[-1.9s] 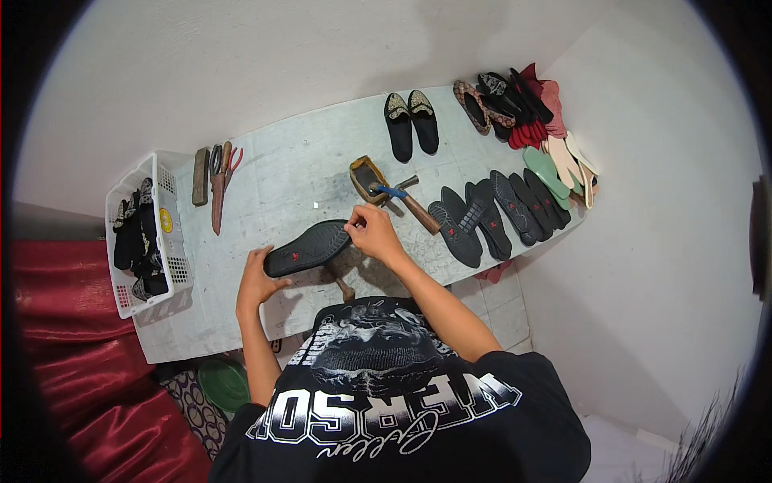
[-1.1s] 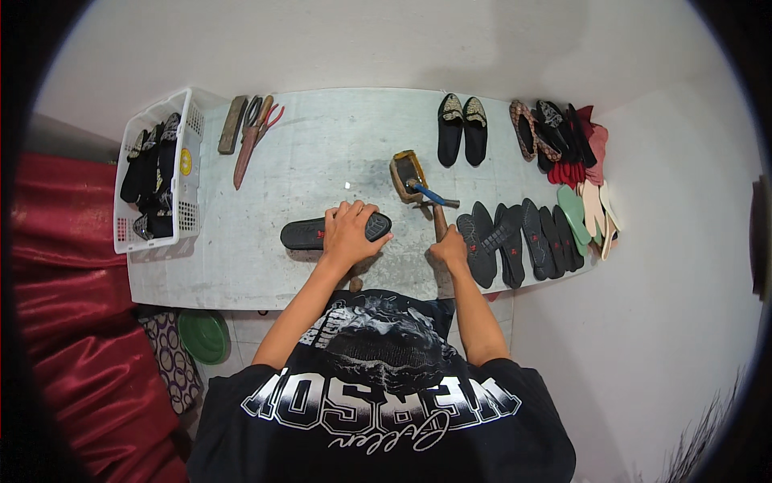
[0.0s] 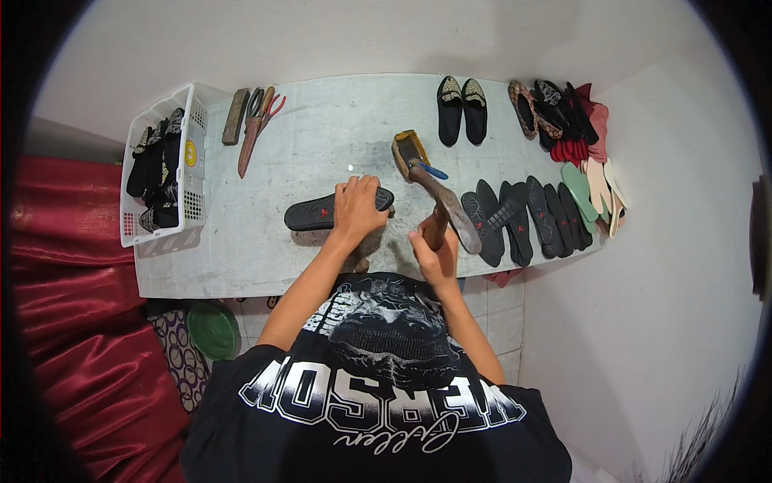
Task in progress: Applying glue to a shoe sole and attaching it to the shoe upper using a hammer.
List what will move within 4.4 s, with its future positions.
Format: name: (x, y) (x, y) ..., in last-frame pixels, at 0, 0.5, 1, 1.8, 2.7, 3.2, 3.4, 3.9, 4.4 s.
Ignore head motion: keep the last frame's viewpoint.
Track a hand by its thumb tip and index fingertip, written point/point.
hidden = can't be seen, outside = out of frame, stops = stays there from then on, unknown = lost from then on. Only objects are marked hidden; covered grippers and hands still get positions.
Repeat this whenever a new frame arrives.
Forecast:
wooden-handled hammer: (437, 220) (434, 225) (415, 223) (409, 224) (405, 226) (422, 232) (399, 229) (409, 225) (403, 234)
left hand: (383, 208)/(377, 188) (382, 206)/(375, 188) (383, 207)/(373, 189) (384, 206)/(375, 185) (366, 217)/(380, 179) (370, 215)/(378, 177) (368, 216)/(375, 178) (363, 230)/(379, 181) (365, 227)/(380, 181)
right hand: (409, 234)/(416, 241) (408, 234)/(414, 243) (396, 246)/(403, 254) (400, 247)/(405, 248) (392, 249)/(399, 251) (400, 247)/(405, 244) (389, 250)/(393, 243) (400, 252)/(404, 252) (398, 253)/(402, 252)

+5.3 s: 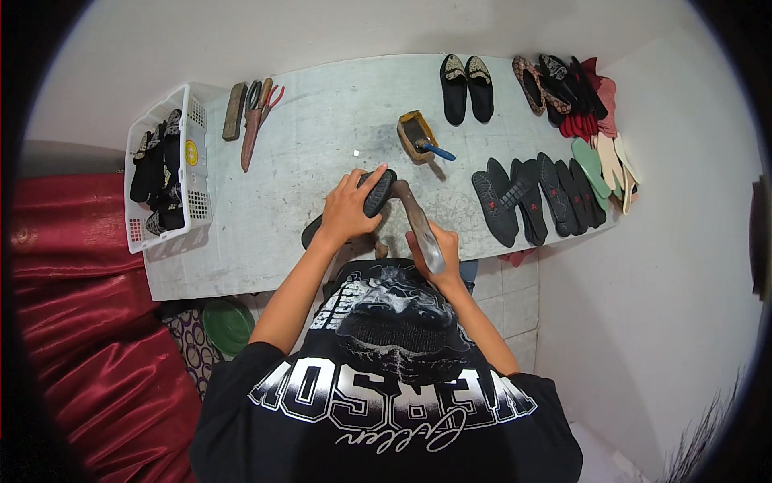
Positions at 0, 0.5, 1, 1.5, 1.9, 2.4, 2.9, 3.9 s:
wooden-handled hammer: (422, 233) (417, 240) (411, 227) (420, 236) (414, 225) (398, 223) (415, 245) (420, 234)
left hand: (376, 211)/(386, 164) (376, 213)/(385, 165) (373, 210)/(380, 163) (379, 206)/(380, 159) (381, 203)/(373, 157) (380, 206)/(366, 157) (381, 206)/(369, 157) (383, 206)/(372, 158)

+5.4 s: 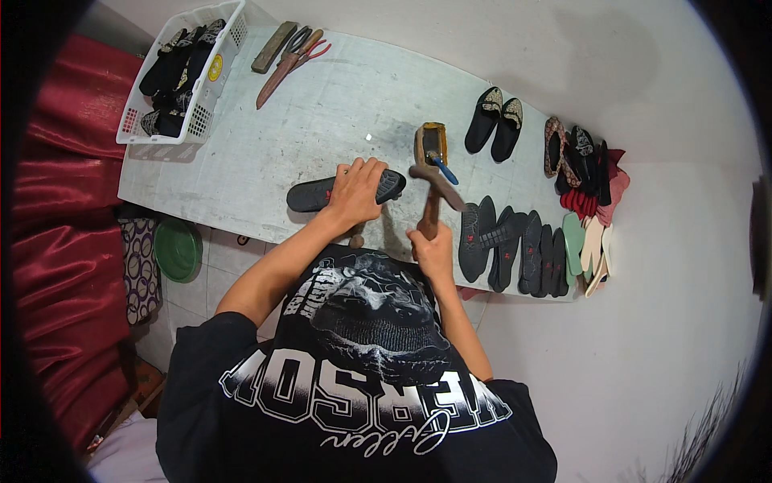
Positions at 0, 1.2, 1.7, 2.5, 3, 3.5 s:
black shoe with rubber sole: (343, 191) (359, 190) (371, 197) (379, 204) stops
wooden-handled hammer: (432, 206) (438, 230) (460, 246) (437, 243) (442, 226) (431, 208)
left hand: (378, 198)/(383, 166) (373, 217)/(394, 188) (375, 225)/(402, 209) (398, 198)/(401, 181) (371, 191)/(363, 185) (371, 192)/(364, 190)
right hand: (411, 231)/(418, 235) (427, 258)/(433, 258) (440, 270)/(445, 266) (431, 270)/(439, 269) (430, 253)/(433, 251) (429, 238)/(435, 234)

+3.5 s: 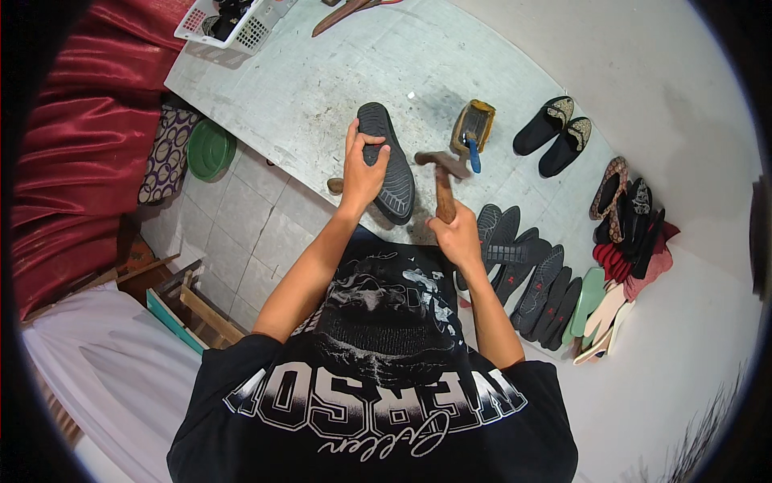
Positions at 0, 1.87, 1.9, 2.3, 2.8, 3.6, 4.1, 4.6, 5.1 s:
black shoe with rubber sole: (387, 163) (386, 168) (387, 170) (394, 193) (395, 201) (393, 207) stops
wooden-handled hammer: (444, 188) (425, 167) (424, 170) (441, 210) (454, 198) (430, 174) (431, 152) (416, 151) (397, 154)
left hand: (387, 148)/(381, 143) (387, 156)/(381, 141) (387, 158)/(381, 142) (398, 192)/(393, 173) (399, 199)/(388, 171) stops
right hand: (429, 219)/(438, 218) (404, 196)/(422, 199) (403, 202)/(421, 203) (415, 233)/(427, 238) (424, 224)/(436, 227) (420, 207)/(432, 208) (416, 189)/(422, 185) (416, 164)/(422, 188) (397, 165)/(409, 183)

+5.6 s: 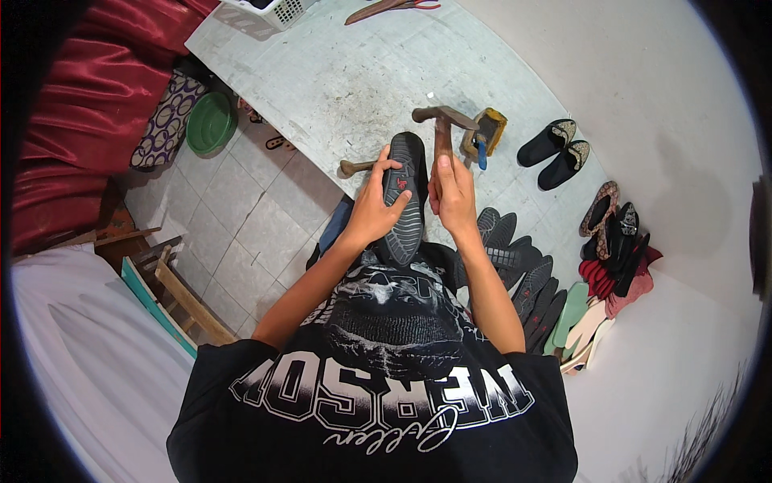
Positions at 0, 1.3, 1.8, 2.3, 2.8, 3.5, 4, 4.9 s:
black shoe with rubber sole: (404, 198) (405, 180) (405, 167) (405, 156) (405, 156) (402, 157) (402, 158) (401, 166)
wooden-handled hammer: (443, 142) (450, 183) (442, 191) (442, 205) (448, 215) (436, 233) (428, 240) (391, 220)
left hand: (408, 194)/(396, 165) (407, 174)/(396, 148) (407, 154)/(396, 133) (406, 140)/(395, 122) (416, 170)/(429, 169) (422, 175)/(429, 174) (423, 178)/(430, 167) (421, 195)/(424, 196)
right hand: (444, 154)/(433, 177) (449, 195)/(437, 215) (445, 202)/(438, 223) (444, 216)/(436, 239) (451, 225)/(440, 246) (433, 245)/(431, 248) (424, 248)/(420, 259) (373, 219)/(365, 228)

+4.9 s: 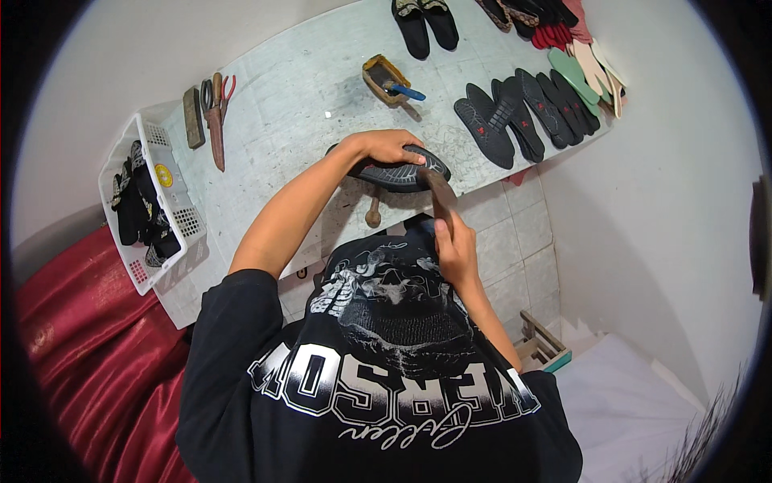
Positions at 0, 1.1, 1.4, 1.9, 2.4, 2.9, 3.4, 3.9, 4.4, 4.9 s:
black shoe with rubber sole: (388, 168) (370, 159) (368, 158) (369, 159) (369, 158) (370, 159) (371, 157) (371, 158) (369, 158) (357, 145)
wooden-handled hammer: (442, 202) (406, 153) (401, 146) (403, 142) (386, 132) (378, 123) (382, 109) (393, 124) (403, 139) (407, 146)
metal cobbler's anvil: (374, 208) (396, 157) stops
left hand: (424, 162)/(423, 159) (339, 135)/(340, 139) (334, 127)/(330, 108) (341, 112)/(342, 111) (343, 110)/(341, 113) (338, 109)/(341, 115) (337, 113)/(338, 111) (336, 112)/(334, 111) (337, 112)/(332, 109) (326, 95)/(320, 93)
right hand: (437, 218)/(437, 226) (408, 166)/(408, 170) (408, 158)/(411, 164) (411, 147)/(423, 167) (389, 145)/(395, 149) (378, 134)/(384, 139) (386, 124)/(392, 140) (393, 141)/(399, 150) (403, 157)/(406, 162) (405, 165)/(407, 169)

